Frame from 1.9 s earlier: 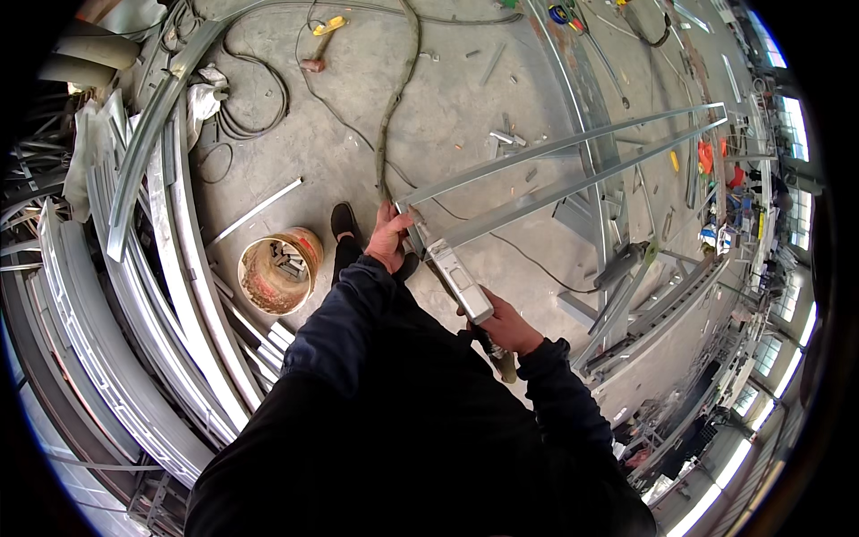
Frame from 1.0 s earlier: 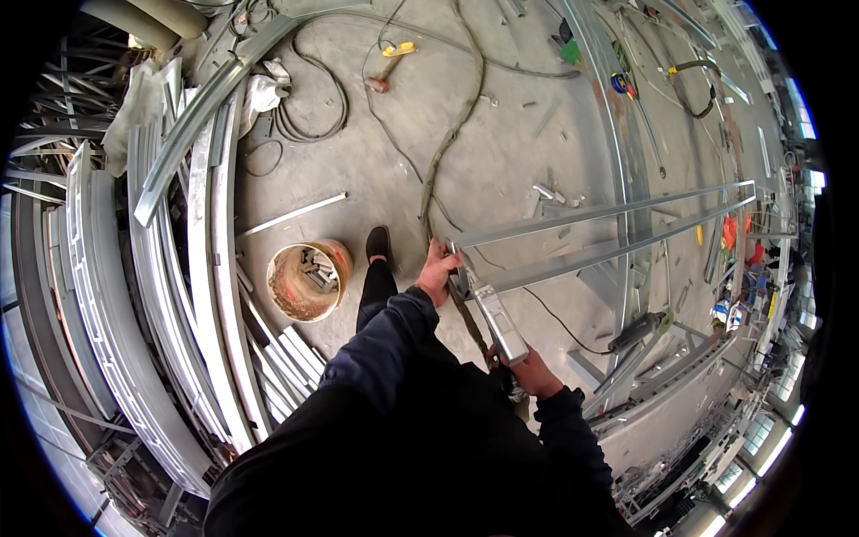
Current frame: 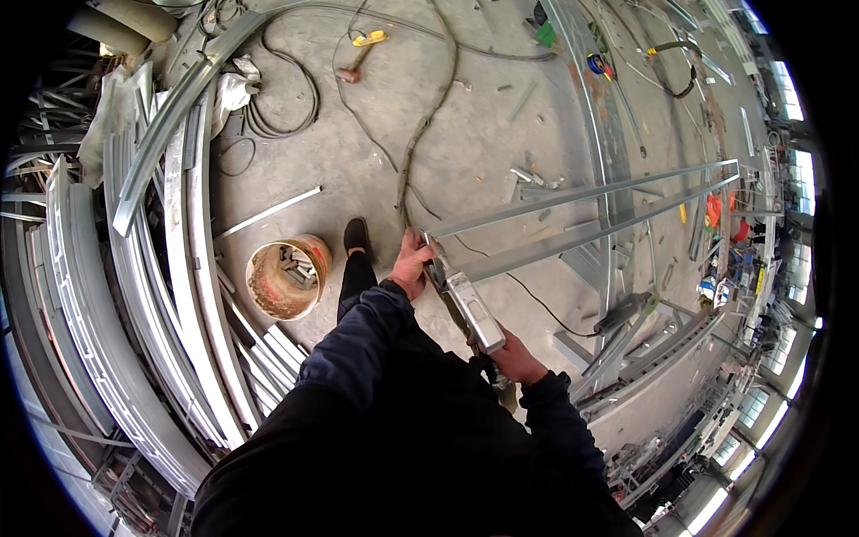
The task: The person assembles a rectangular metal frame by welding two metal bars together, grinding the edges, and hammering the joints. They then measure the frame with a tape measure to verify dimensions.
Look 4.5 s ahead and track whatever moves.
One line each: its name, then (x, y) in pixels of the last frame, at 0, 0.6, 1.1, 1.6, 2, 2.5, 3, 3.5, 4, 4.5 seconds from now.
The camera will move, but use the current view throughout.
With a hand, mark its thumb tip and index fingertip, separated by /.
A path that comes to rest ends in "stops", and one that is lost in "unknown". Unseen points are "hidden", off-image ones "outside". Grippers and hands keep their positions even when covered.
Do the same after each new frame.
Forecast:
silver welding gun with hose: (474, 311) (479, 310) (474, 310) (474, 311) (473, 311) (472, 310) (472, 308) (511, 309) (518, 325) (529, 328)
left hand: (435, 251)/(424, 228) (436, 248)/(426, 230) (435, 249)/(426, 235) (435, 250)/(425, 233) (435, 250)/(428, 229) (435, 249)/(432, 227) (434, 251)/(428, 224) (435, 247)/(431, 229) (431, 262)/(428, 252) (416, 252)/(442, 267)
right hand: (480, 345)/(470, 322) (482, 345)/(472, 326) (480, 346)/(470, 323) (479, 345)/(469, 325) (479, 343)/(470, 331) (477, 343)/(469, 330) (479, 342)/(469, 316) (504, 344)/(494, 332) (508, 356)/(503, 346) (515, 360)/(512, 342)

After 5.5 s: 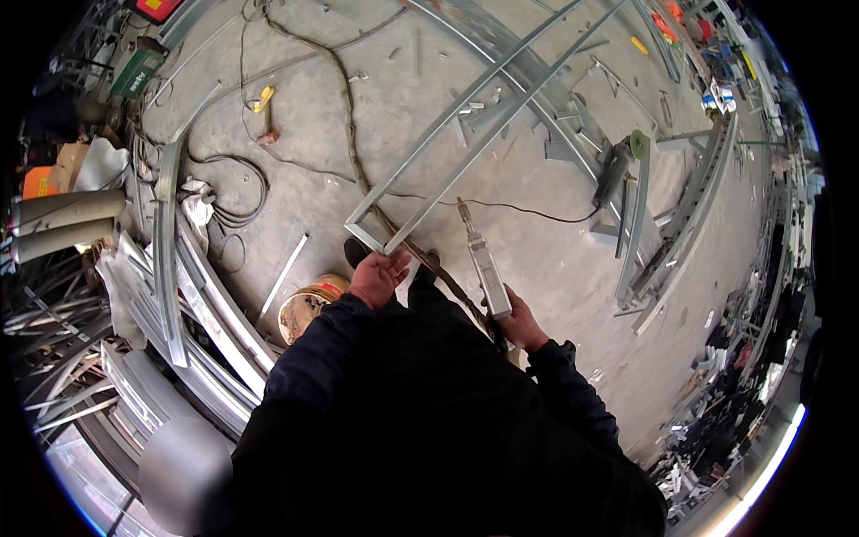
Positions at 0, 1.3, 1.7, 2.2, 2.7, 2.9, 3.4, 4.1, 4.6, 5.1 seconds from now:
rectangular metal frame: (490, 101) (493, 96) (505, 98) (505, 92) (502, 99) (500, 100) (503, 102) (498, 118) (501, 112) (500, 107)
silver welding gun with hose: (487, 275) (367, 332) (332, 312) (315, 320) (334, 315) (337, 308) (336, 302) (350, 296) (331, 294) (326, 293)
left hand: (386, 257)/(402, 251) (385, 227)/(409, 228) (389, 230)/(410, 231) (384, 232)/(411, 230) (367, 231)/(384, 219) (359, 239)/(368, 224) (362, 234)/(368, 221) (380, 224)/(405, 237) (390, 227)/(406, 232) (371, 226)/(401, 247)
right hand: (490, 307)/(483, 287) (339, 345)/(368, 338) (303, 312)/(331, 312) (282, 310)/(305, 309) (305, 309)/(316, 305) (310, 306)/(322, 301) (307, 304)/(323, 302) (322, 305)/(325, 292) (303, 303)/(317, 293) (298, 300)/(313, 291)

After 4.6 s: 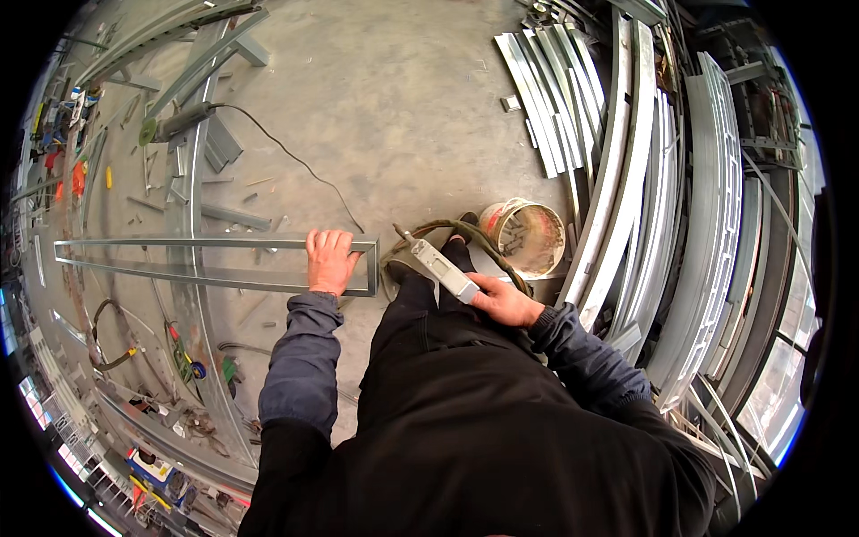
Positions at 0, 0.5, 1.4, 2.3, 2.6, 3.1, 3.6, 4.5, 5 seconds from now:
silver welding gun with hose: (443, 270) (455, 269) (471, 267) (471, 273) (466, 275) (462, 278) (448, 282) (445, 272) (461, 217)
left hand: (359, 251)/(351, 237) (365, 272)/(362, 235) (374, 268)/(353, 240) (373, 268)/(354, 235) (373, 267)/(353, 239) (371, 268)/(352, 239) (378, 274)/(358, 260) (376, 281)/(364, 271) (377, 301)/(368, 296)
right hand: (465, 295)/(453, 281) (469, 297)/(457, 283) (475, 305)/(468, 301) (477, 313)/(468, 302) (474, 314)/(464, 297) (471, 316)/(462, 297) (464, 314)/(456, 292) (470, 297)/(459, 280) (475, 247)/(464, 246)

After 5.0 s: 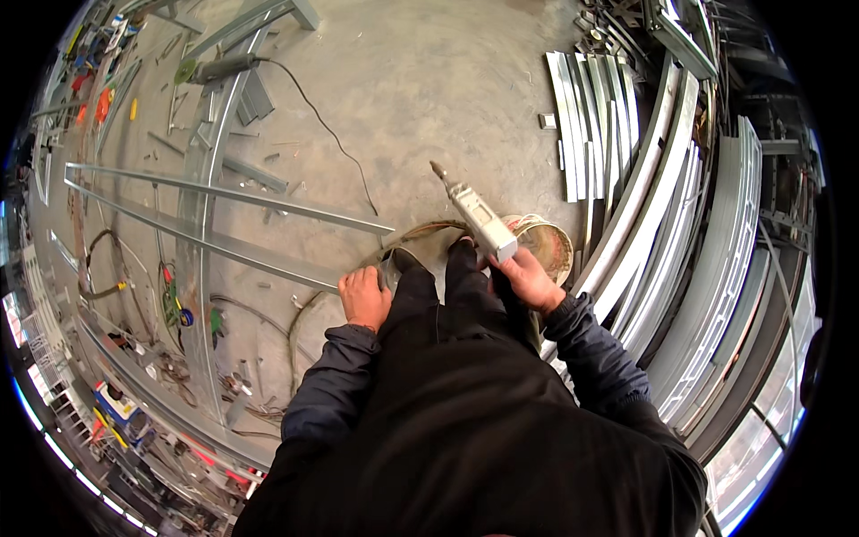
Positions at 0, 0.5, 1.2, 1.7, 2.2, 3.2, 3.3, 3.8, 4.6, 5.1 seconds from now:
rectangular metal frame: (217, 219) (218, 213) (185, 211) (185, 211) (185, 211) (185, 211) (185, 211) (185, 211) (233, 218) (230, 225)
silver welding gun with hose: (482, 222) (441, 112) (352, 134) (285, 135) (173, 124) (238, 131) stops
small black-handled hammer: hidden hidden (249, 40) (249, 40) (249, 40) (249, 40) (249, 40) (246, 39) (465, 218) (430, 273)
left hand: (382, 286)/(375, 278) (383, 281)/(368, 264) (481, 218)/(460, 173) (338, 149)/(324, 128) (231, 142)/(214, 147) (373, 210)/(354, 209) (371, 210)/(351, 209) (351, 256)/(334, 252) (320, 199)/(315, 215) (326, 207)/(328, 205)
right hand: (493, 255)/(482, 251) (419, 195)/(418, 179) (353, 189)/(336, 155) (408, 190)/(381, 159) (217, 124)/(222, 119) (239, 72)/(226, 72) (249, 56)/(236, 52) (268, 27)/(265, 24) (485, 229)/(479, 217) (455, 269)/(448, 263)

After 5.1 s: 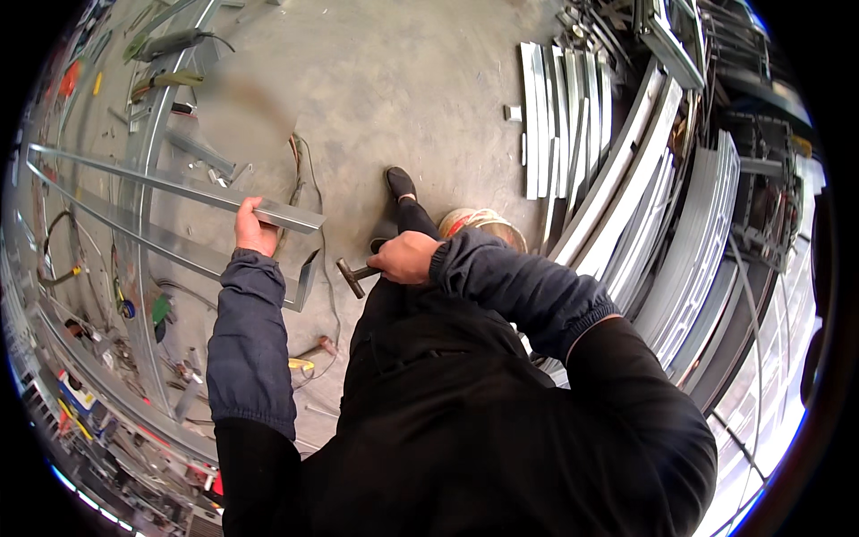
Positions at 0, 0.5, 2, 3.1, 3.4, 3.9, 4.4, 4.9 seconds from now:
rectangular metal frame: (168, 212) (156, 214) (152, 213) (148, 191) stops
small black-handled hammer: (362, 274) (356, 273) (346, 258) (389, 224) (255, 73) (207, 2) stops
angle grinder: (166, 44) (166, 44) (166, 44) (166, 44) (166, 44) (166, 44) (157, 50) (251, 38)
left hand: (257, 197)/(260, 195) (252, 199)/(256, 192) (253, 200)/(256, 194) (263, 237)/(247, 234) (297, 318)/(285, 308) (323, 295)/(312, 290) (308, 295)/(306, 295) (278, 304)/(265, 287)
right hand: (389, 272)/(384, 264) (380, 266)/(374, 264) (375, 261)/(353, 262) (413, 237)/(410, 220) (269, 87)/(265, 64) (220, 5)/(224, 2) (176, 60)/(180, 39) (279, 55)/(277, 24)

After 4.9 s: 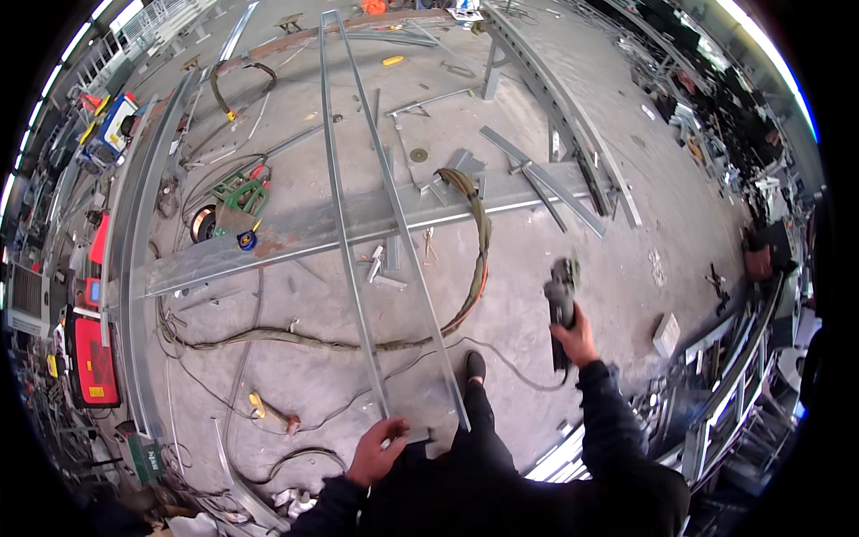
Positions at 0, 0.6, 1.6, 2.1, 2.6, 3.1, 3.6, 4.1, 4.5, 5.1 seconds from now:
angle grinder: (561, 306) (544, 480) (449, 483) (454, 484) (395, 432) (405, 423) (409, 424) stops
left hand: (403, 441)/(402, 422) (502, 502)/(509, 491) (402, 510)/(409, 474) (396, 491)/(412, 461) (346, 420)/(375, 399) (357, 407)/(391, 385) (359, 404)/(393, 381) stops
right hand: (553, 327)/(567, 301) (573, 464)/(559, 426) (478, 486)/(456, 466) (485, 481)/(469, 464) (416, 428)/(405, 414) (430, 424)/(416, 408) (432, 425)/(421, 410) stops

